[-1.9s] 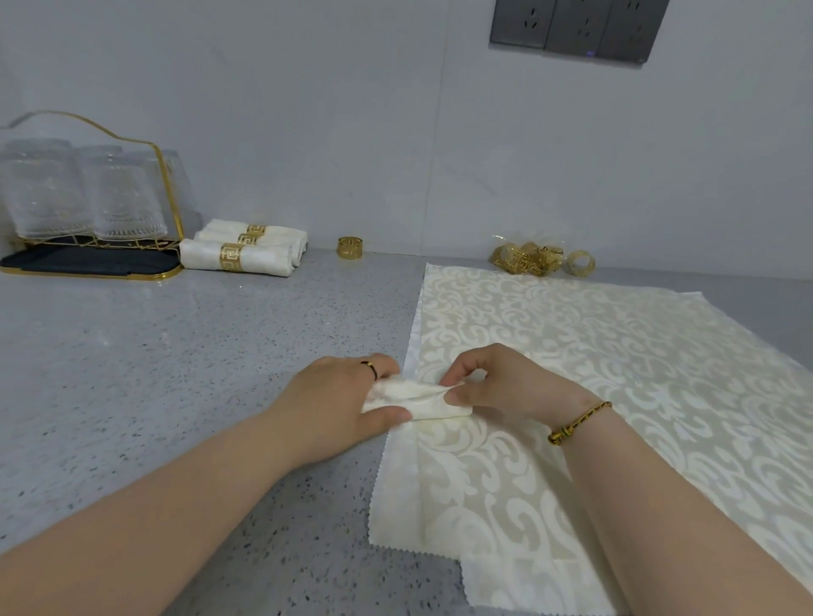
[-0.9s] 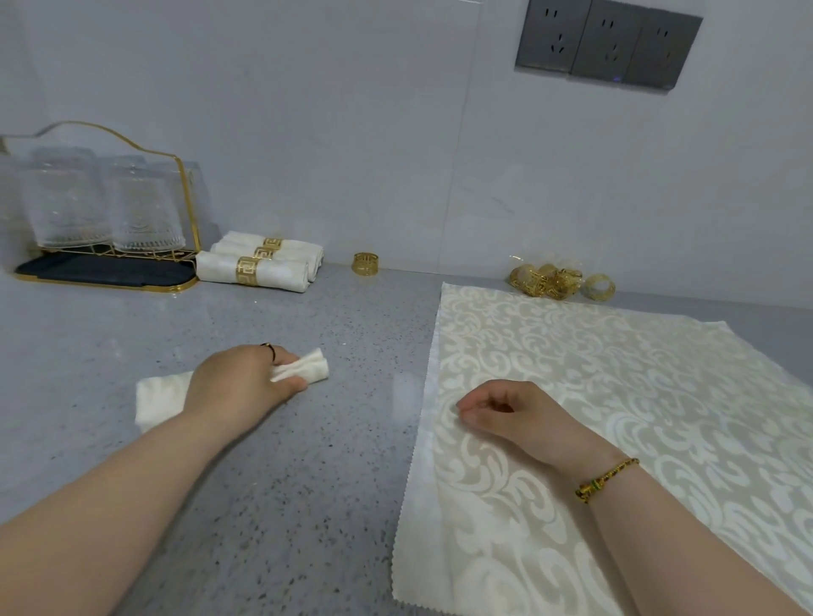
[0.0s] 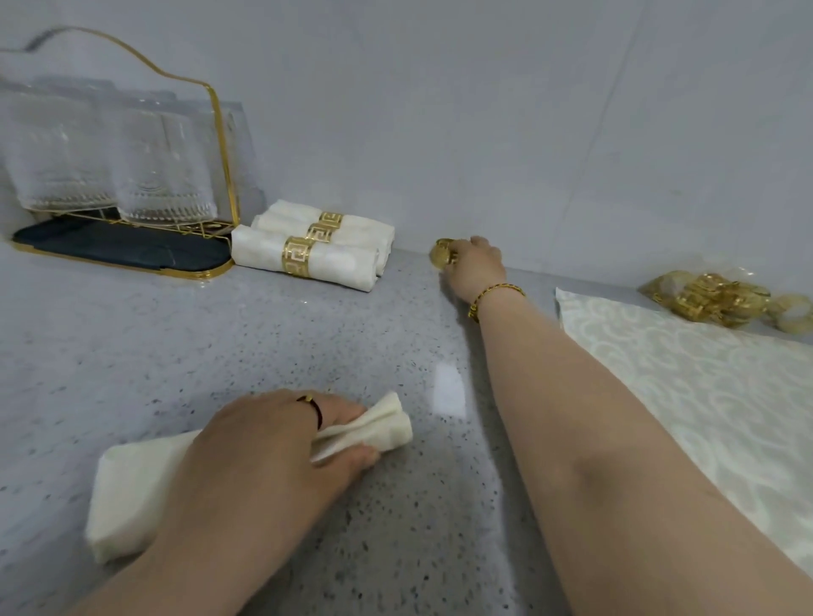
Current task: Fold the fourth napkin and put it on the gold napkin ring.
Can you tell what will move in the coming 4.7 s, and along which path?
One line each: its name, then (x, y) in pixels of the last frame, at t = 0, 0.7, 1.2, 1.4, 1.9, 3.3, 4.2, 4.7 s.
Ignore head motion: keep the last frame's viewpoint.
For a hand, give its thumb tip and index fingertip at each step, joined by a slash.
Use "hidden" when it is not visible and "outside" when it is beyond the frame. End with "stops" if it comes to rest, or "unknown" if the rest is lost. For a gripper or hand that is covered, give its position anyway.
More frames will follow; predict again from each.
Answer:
rolled cream napkin: (248, 467) (252, 490) (360, 605) outside outside (482, 595) outside outside
gold napkin ring: (443, 254) (553, 376) (618, 575) outside outside (489, 609) outside outside
left hand: (364, 463)/(364, 415) (405, 426)/(393, 412) (493, 497)/(506, 500) (504, 516)/(536, 514) (527, 581)/(581, 615) (500, 577)/(505, 480) outside/(491, 487) outside/(470, 444)
right hand: (458, 265)/(450, 243) (524, 364)/(557, 382) (551, 540)/(534, 449) (549, 570)/(558, 458) (559, 513)/(540, 539) (605, 515)/(629, 562) outside/(505, 522) outside/(515, 503)

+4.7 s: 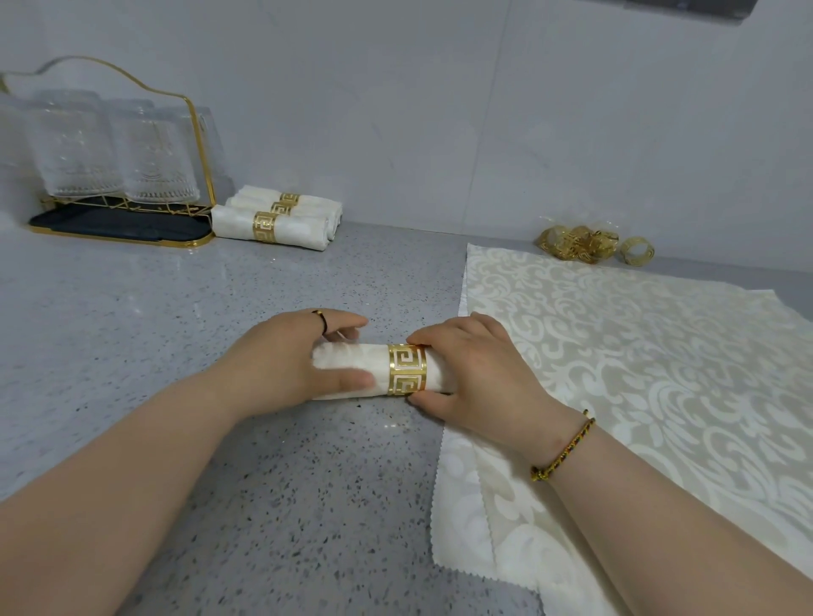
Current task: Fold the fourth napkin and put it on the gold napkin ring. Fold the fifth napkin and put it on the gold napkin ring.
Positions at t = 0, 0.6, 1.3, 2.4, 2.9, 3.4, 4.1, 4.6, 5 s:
rolled cream napkin: (401, 370) (385, 247) (379, 217) (389, 219) stops
gold napkin ring: (406, 370) (390, 248) (384, 217) stops
cream damask napkin: (642, 362) (642, 362) (642, 362) (642, 362) (642, 362) (758, 421) (750, 439) (606, 485) (567, 408)
left hand: (389, 382)/(377, 313) (314, 303)/(317, 290) (307, 337)/(312, 339) (317, 311)/(326, 303) (549, 602)/(561, 500) (531, 541)/(552, 535) (405, 375)/(423, 407) (206, 365)/(217, 396) (338, 335)/(321, 336)
right hand: (406, 396)/(404, 342) (390, 256)/(397, 239) (398, 219)/(397, 210) (455, 414)/(455, 353) (561, 425)/(541, 394) (549, 414)/(534, 398) (704, 511)/(653, 483) (775, 529)/outside (756, 435)/(740, 445)

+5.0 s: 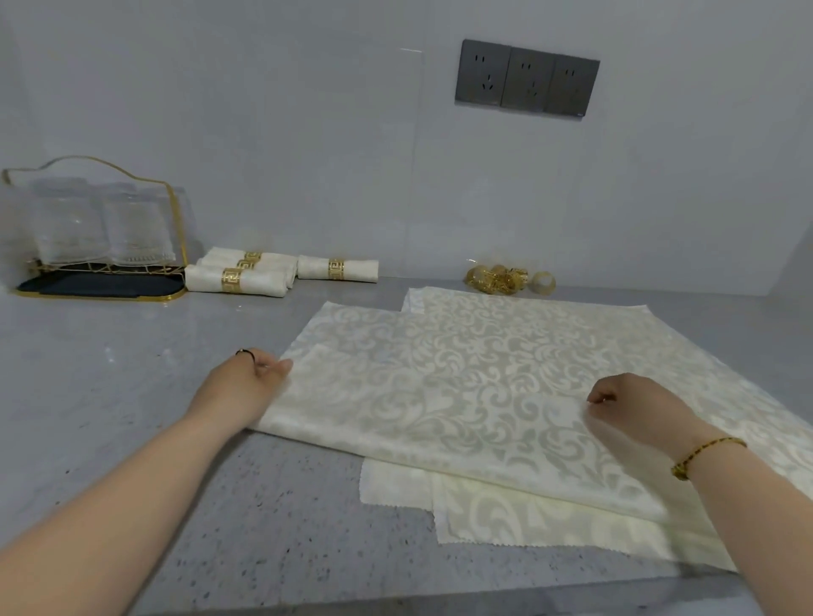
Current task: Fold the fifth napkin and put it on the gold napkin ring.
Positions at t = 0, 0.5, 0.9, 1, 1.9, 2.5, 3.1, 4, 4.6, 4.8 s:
cream damask napkin: (464, 394) (429, 388) (382, 394) (380, 395) (379, 393) (384, 393) (365, 387) (354, 378) (347, 388) (357, 401)
left hand: (291, 355)/(278, 359) (262, 384)/(257, 391) (187, 407)/(190, 414) (179, 413)/(179, 421) (394, 458)/(381, 405) (316, 406)/(307, 367) (330, 390)/(325, 357) (301, 382)/(325, 348) (321, 379)/(297, 292) (277, 423)/(288, 331)
right hand: (595, 401)/(584, 409) (562, 383)/(552, 389) (528, 374)/(516, 376) (533, 375)/(520, 377) (393, 460)/(394, 404) (523, 405)/(534, 400) (447, 385)/(451, 389) (434, 316)/(431, 314) (435, 323)/(437, 328) (444, 383)/(445, 388)

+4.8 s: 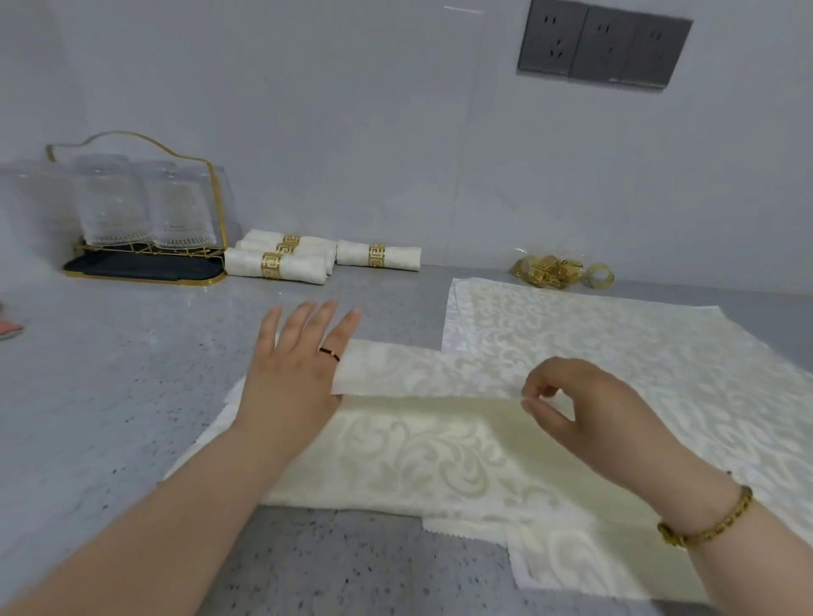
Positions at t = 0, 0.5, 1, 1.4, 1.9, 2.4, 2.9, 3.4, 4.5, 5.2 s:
cream damask napkin: (426, 419) (462, 443) (461, 450) (454, 449) (466, 466) (466, 466) (466, 466) (466, 466) (457, 446) (396, 446)
left hand: (323, 425)/(337, 327) (278, 424)/(327, 387) (262, 460)/(297, 444) (354, 378)/(366, 347) (410, 409)/(389, 370) (354, 396)/(346, 360) (287, 521)/(319, 417) (267, 572)/(327, 430) (257, 404)/(257, 401) (145, 394)/(147, 417)
right hand: (516, 397)/(519, 405) (620, 525)/(592, 472) (681, 497)/(653, 498) (699, 540)/(665, 520) (520, 384)/(517, 361) (474, 412)/(501, 377) (468, 456)/(456, 409) (459, 535)/(441, 544) (456, 518)/(432, 489) (334, 475)/(329, 459)

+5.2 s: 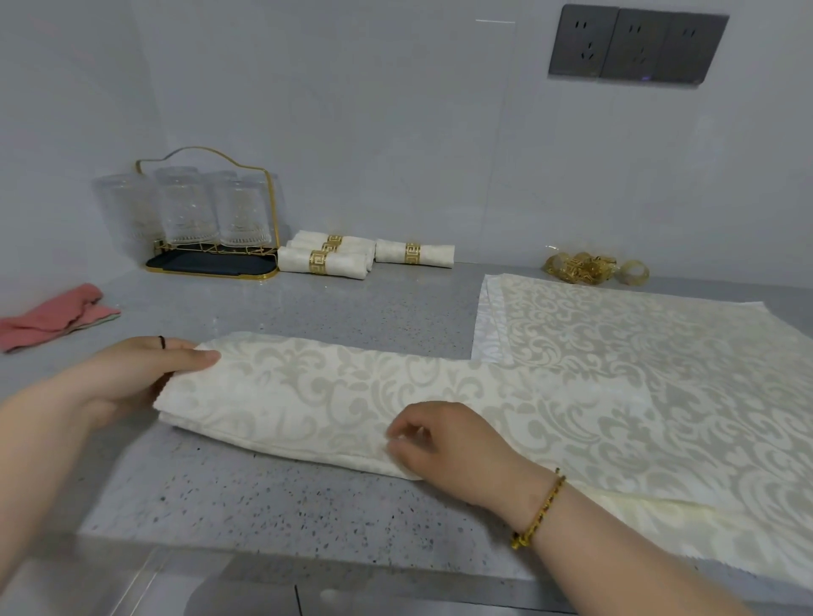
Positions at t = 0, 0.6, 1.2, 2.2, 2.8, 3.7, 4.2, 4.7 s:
cream damask napkin: (432, 409) (468, 406) (543, 412) (546, 425) (537, 422) (540, 417) (485, 404) (475, 389)
left hand: (228, 360)/(230, 377) (474, 352)/(490, 358) (508, 473)/(510, 385) (490, 367)/(468, 360) (511, 464)/(508, 393) (526, 469)/(502, 485) (377, 420)/(394, 402) (513, 463)/(546, 443)
right hand: (380, 429)/(374, 420) (440, 317)/(425, 334) (627, 389)/(630, 417) (637, 407)/(649, 412) (638, 383)/(630, 353) (505, 369)/(498, 357) (576, 383)/(565, 388) (536, 404)/(522, 373)

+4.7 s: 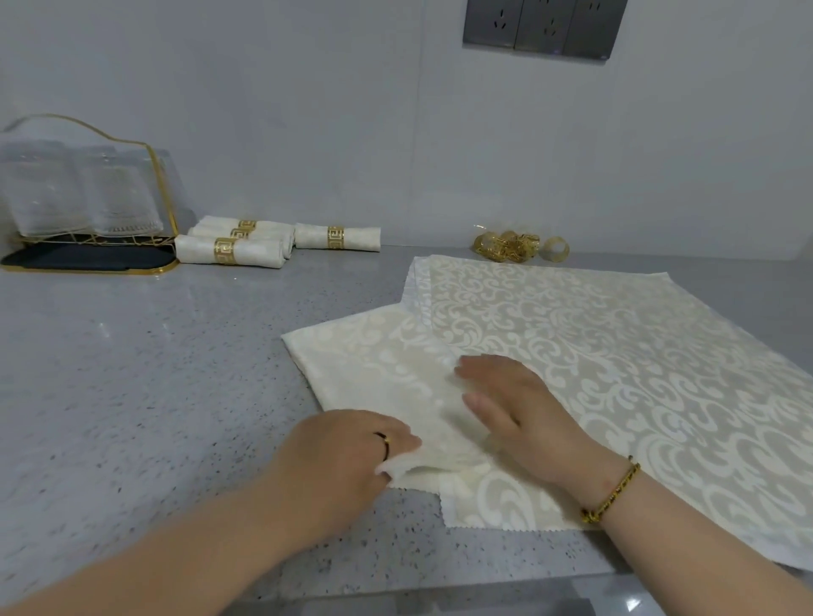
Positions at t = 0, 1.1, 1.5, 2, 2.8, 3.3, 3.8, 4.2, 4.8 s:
cream damask napkin: (387, 384) (339, 380) (341, 378) (341, 368) (338, 359) (344, 365) (341, 361) (346, 353) (345, 344)
left hand: (420, 464)/(458, 436) (272, 406)/(265, 417) (253, 422)/(273, 448) (281, 396)/(302, 414) (294, 353)/(295, 362) (308, 366)/(301, 386) (282, 408)/(321, 356) (300, 345)/(301, 350) (299, 365)/(312, 324)
right hand: (445, 397)/(438, 361) (397, 394)/(411, 408) (417, 396)/(410, 403) (414, 400)/(404, 394) (393, 358)/(381, 355) (397, 371)/(396, 370) (393, 396)/(383, 365) (404, 349)/(402, 357) (398, 365)/(394, 339)

